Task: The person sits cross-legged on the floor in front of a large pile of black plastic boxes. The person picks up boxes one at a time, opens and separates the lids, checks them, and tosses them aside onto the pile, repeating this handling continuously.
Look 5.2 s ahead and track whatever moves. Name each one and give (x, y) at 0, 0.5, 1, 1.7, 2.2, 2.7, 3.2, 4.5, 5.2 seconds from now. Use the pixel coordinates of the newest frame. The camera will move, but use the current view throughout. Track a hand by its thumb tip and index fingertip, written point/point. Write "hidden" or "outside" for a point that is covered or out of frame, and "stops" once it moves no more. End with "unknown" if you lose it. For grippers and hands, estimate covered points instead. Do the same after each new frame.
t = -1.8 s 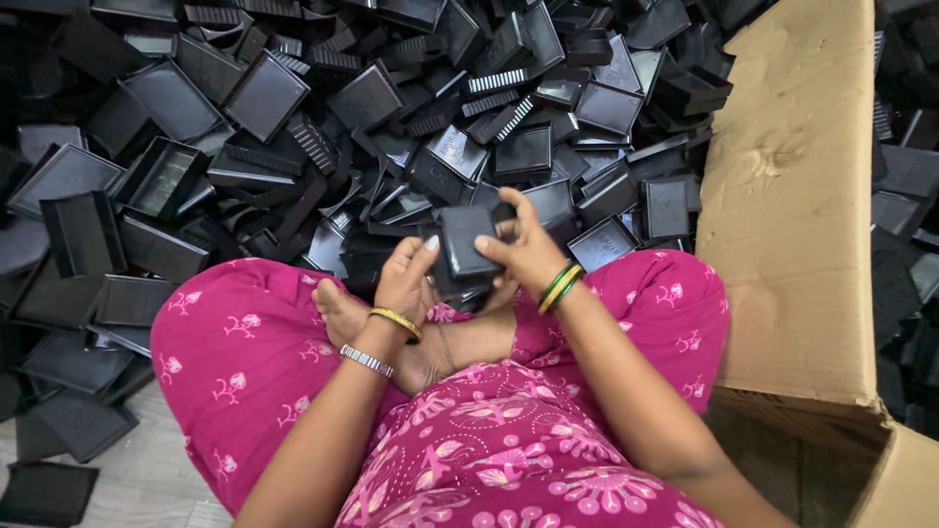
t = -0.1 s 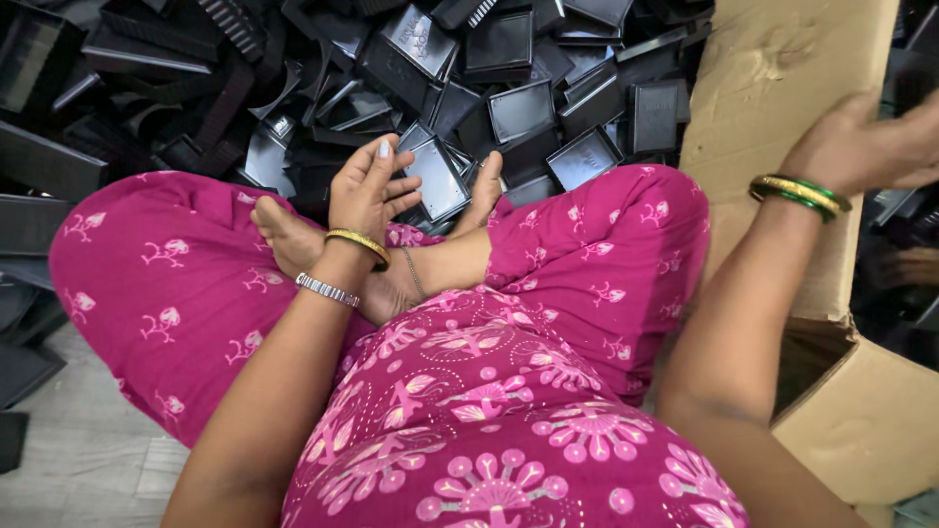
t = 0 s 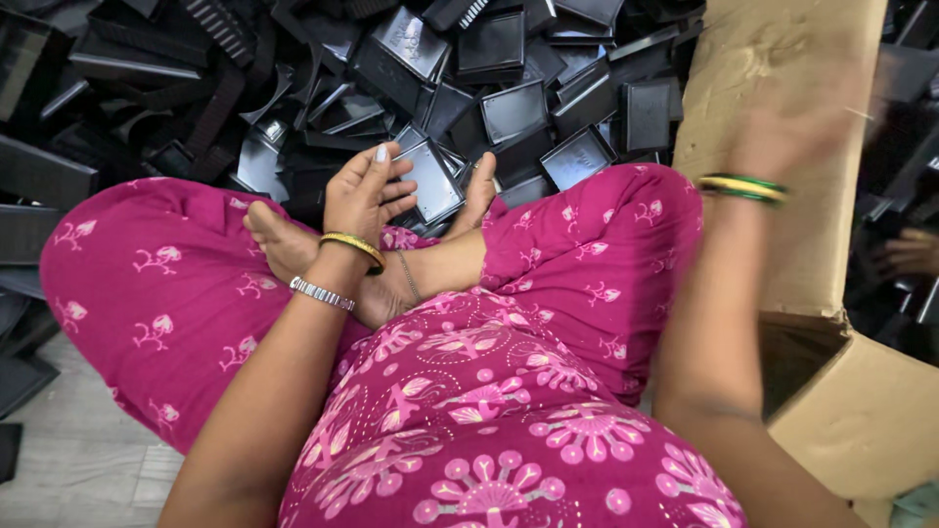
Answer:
black plastic tray: (578, 158) (512, 118) (380, 183) (373, 166) (399, 171) hidden hidden hidden hidden
black ribbed plastic cover: (387, 76) (387, 76) (379, 73) (413, 85) (412, 162) (437, 179) hidden hidden hidden
black plastic tray: hidden hidden hidden hidden hidden hidden (429, 160) (396, 164) (405, 172)
black ribbed plastic cover: hidden hidden hidden hidden hidden (525, 148) (525, 148) (458, 121) (420, 164)
left hand: (379, 151)/(396, 148) (389, 164)/(409, 168) (328, 153)/(359, 139) (360, 160)/(340, 128) (405, 174)/(375, 125) (398, 167)/(403, 150) (391, 159)/(394, 146) (379, 160)/(361, 122) (410, 176)/(394, 130)
right hand: (776, 66)/(861, 39) (540, 105)/(537, 98) (381, 95)/(392, 48) (400, 130)/(407, 69) (413, 200)/(413, 141) (446, 207)/(442, 159) (861, 91)/outside (489, 128)/(491, 113) (429, 196)/(422, 151)

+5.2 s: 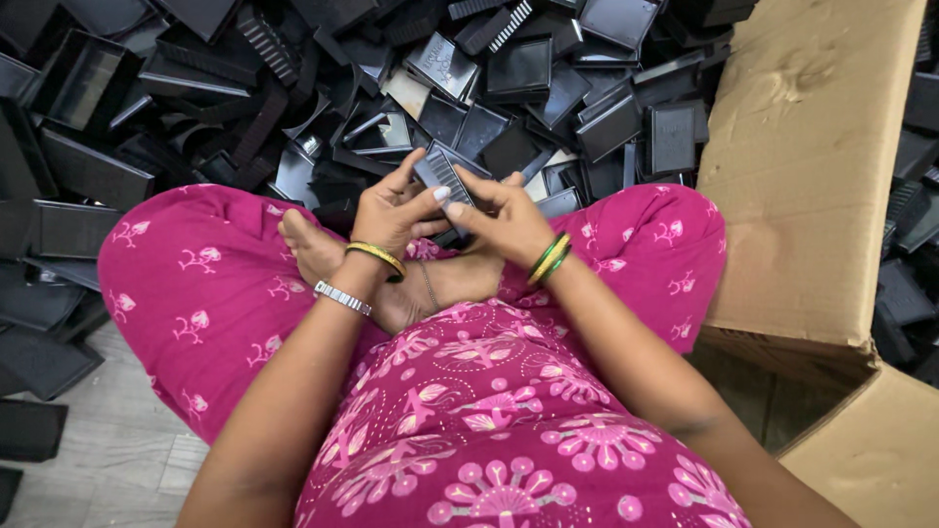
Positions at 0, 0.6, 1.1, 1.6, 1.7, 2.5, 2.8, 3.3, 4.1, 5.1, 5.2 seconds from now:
black ribbed plastic cover: (448, 180) (466, 209) hidden hidden hidden hidden hidden hidden hidden hidden hidden
black plastic tray: hidden hidden hidden hidden hidden hidden hidden hidden (576, 111) (414, 200) (425, 198)
black ribbed plastic cover: hidden hidden hidden hidden hidden hidden hidden hidden hidden (453, 195) (468, 180)
left hand: (438, 192)/(424, 148) (442, 199)/(445, 174) (430, 173)/(437, 154) (422, 182)/(433, 165) (425, 192)/(434, 174) (409, 201)/(421, 182) (409, 195)/(422, 177) (410, 194)/(421, 177) (413, 192)/(423, 177) (389, 175)/(396, 149) (418, 187)/(401, 153)
right hand: (454, 211)/(450, 168) (479, 227)/(472, 191) (909, 116)/outside (623, 164)/(656, 190) (611, 160)/(652, 177) (639, 126)/(658, 123) (544, 130)/(583, 80) (539, 132)/(560, 126) (575, 119)/(570, 118) (452, 221)/(455, 177) (472, 201)/(470, 167)

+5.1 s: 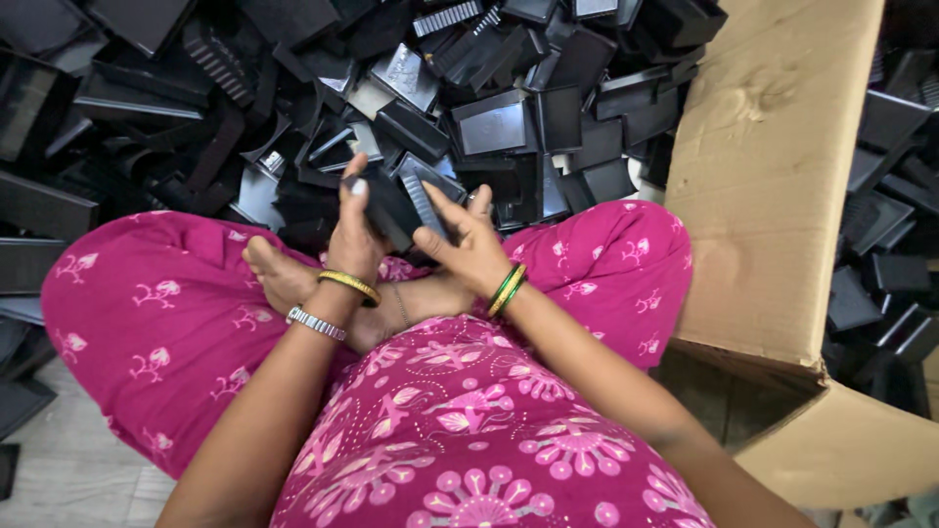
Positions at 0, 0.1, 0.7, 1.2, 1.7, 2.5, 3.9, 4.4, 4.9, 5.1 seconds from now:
black plastic tray: (384, 207) (396, 204) (410, 230) hidden hidden hidden hidden hidden hidden hidden
black ribbed plastic cover: (424, 202) (439, 187) (422, 226) hidden hidden hidden hidden hidden hidden hidden
black plastic tray: (491, 125) (491, 125) (491, 125) (491, 125) (497, 130) (417, 219) hidden hidden hidden hidden
black ribbed plastic cover: hidden hidden hidden hidden hidden (539, 167) (428, 222) hidden hidden hidden
black plastic tray: hidden hidden hidden hidden hidden (494, 115) (494, 115) (494, 115) (481, 122) (458, 155)
black ribbed plastic cover: hidden hidden hidden hidden hidden hidden hidden hidden (518, 116) (496, 154)
left hand: (357, 183)/(364, 154) (388, 195)/(369, 158) (387, 200)/(399, 184) (390, 200)/(407, 182) (405, 210)/(424, 202) (398, 199)/(403, 170) (395, 196)/(403, 180) (398, 201)/(412, 184) (399, 209)/(409, 192) (413, 213)/(409, 180)
right hand: (423, 229)/(426, 184) (443, 209)/(440, 173) (428, 246)/(424, 196) (851, 130)/(834, 133) (524, 136)/(520, 119) (511, 219)/(521, 189) (440, 235)/(432, 218) (916, 138)/(896, 129) (492, 140)/(513, 108) (487, 183)/(496, 144)

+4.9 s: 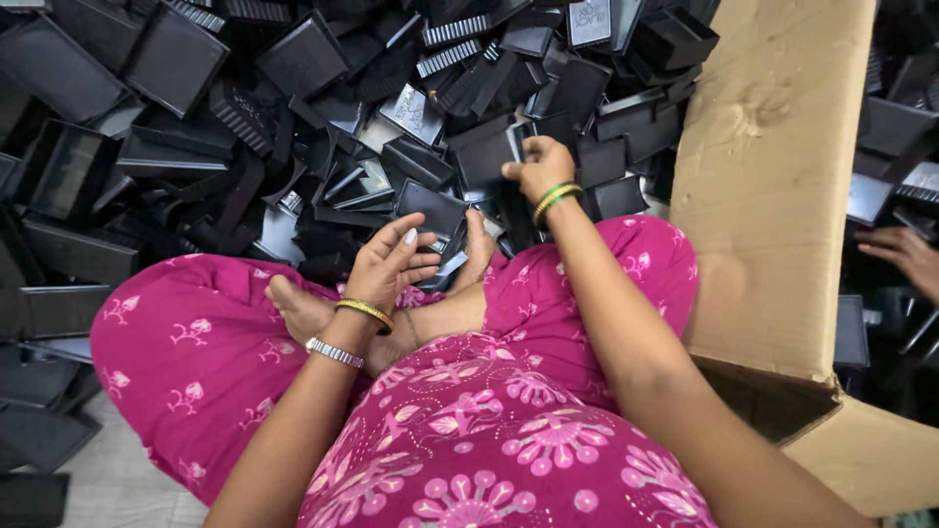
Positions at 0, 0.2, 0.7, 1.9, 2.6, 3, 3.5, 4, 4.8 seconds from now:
black plastic tray: (484, 151) (464, 185) (418, 238) hidden hidden hidden hidden hidden hidden
black ribbed plastic cover: (521, 141) (501, 179) (432, 220) (433, 229) (670, 127) (438, 245) (635, 133) hidden hidden
black plastic tray: hidden hidden hidden hidden hidden hidden hidden (521, 220) (395, 246)
left hand: (411, 236)/(419, 219) (424, 240)/(419, 208) (417, 235)/(399, 191) (408, 228)/(402, 196) (418, 232)/(419, 205) (430, 255)/(426, 223) (409, 234)/(415, 208) (402, 225)/(417, 214) (377, 233)/(397, 203)
right hand: (497, 165)/(516, 134) (494, 207)/(501, 170) (446, 252)/(453, 217) (440, 260)/(441, 215) (693, 158)/(699, 122) (467, 257)/(456, 224) (641, 150)/(645, 157) (533, 186)/(552, 178) (409, 108)/(414, 86)

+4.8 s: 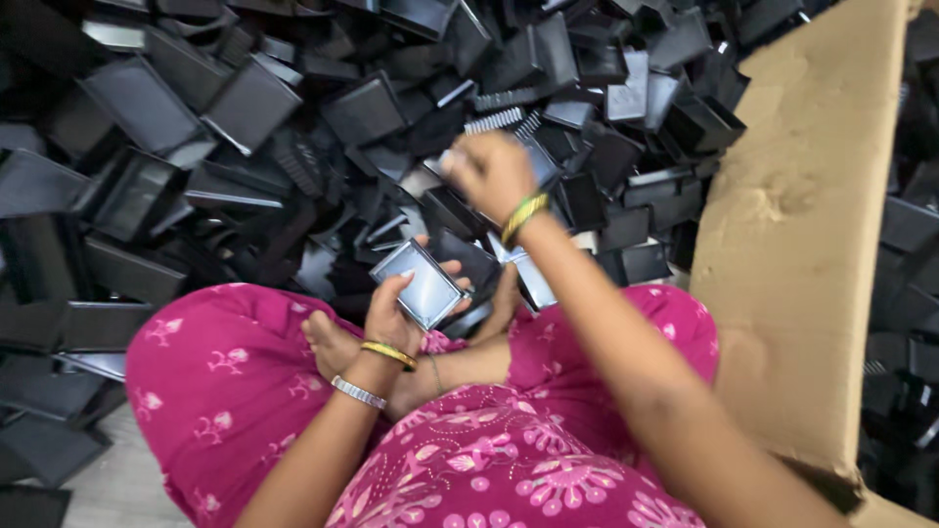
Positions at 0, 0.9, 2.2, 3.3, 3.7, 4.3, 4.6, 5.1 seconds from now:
black plastic tray: (418, 285) (440, 278) hidden hidden hidden hidden hidden hidden
black ribbed plastic cover: hidden (479, 243) (464, 283) hidden hidden hidden hidden hidden
black plastic tray: hidden hidden hidden (517, 197) (445, 269) (427, 301) (438, 295) (449, 277)
left hand: (406, 273)/(426, 245) (402, 250)/(433, 232) (429, 255)/(446, 250) (437, 269)/(447, 250) (441, 281)/(444, 253) (386, 248)/(427, 243) (398, 251)/(427, 239) (440, 277)/(423, 231)
right hand: (450, 160)/(457, 141) (489, 220)/(485, 188) (466, 311)/(462, 284) (537, 235)/(531, 219) (432, 311)/(445, 294) (478, 279)/(493, 238) (457, 293)/(457, 259) (487, 282)/(483, 250)

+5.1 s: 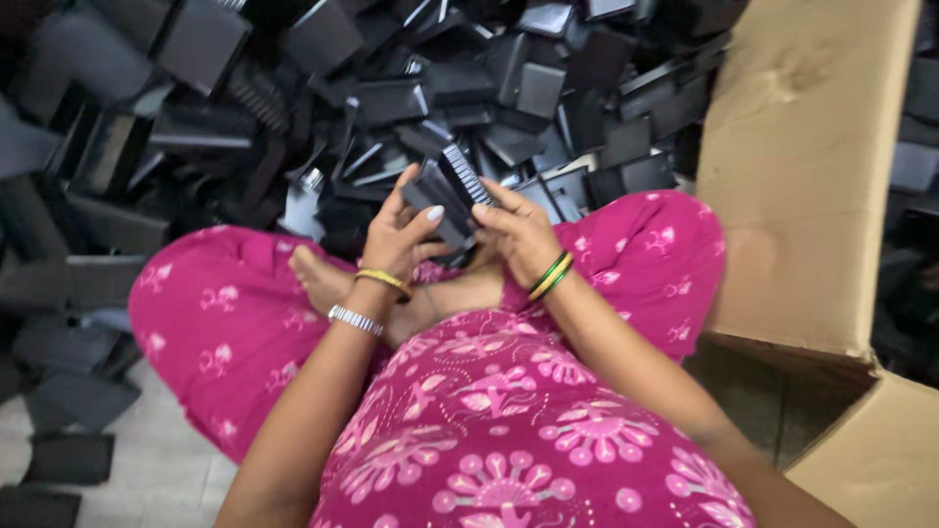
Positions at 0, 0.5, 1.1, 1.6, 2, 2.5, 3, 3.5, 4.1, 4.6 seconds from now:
black plastic tray: (437, 210) (303, 225) (62, 463) (146, 481) (166, 488) stops
black ribbed plastic cover: (464, 179) (508, 159) (505, 161) (519, 145) (428, 136) (467, 122) (473, 170) (468, 197) (450, 214) (641, 119)
black plastic tray: hidden hidden hidden hidden hidden (440, 194) (438, 199) (430, 216) (439, 224) hidden
left hand: (432, 215)/(412, 171) (280, 213)/(326, 190) (52, 456)/(21, 460) (104, 493)/(90, 485) (60, 421)/(43, 420) (390, 197)/(385, 169) (407, 209)/(417, 184) (421, 214)/(397, 165) (452, 226)/(420, 178) (444, 202)/(448, 180)
right hand: (479, 213)/(474, 182) (521, 186)/(521, 165) (516, 183)/(516, 166) (519, 173)/(545, 133) (435, 180)/(460, 103) (476, 169)/(496, 98) (474, 216)/(489, 153) (482, 218)/(477, 193) (457, 254)/(459, 200) (662, 165)/(665, 163)

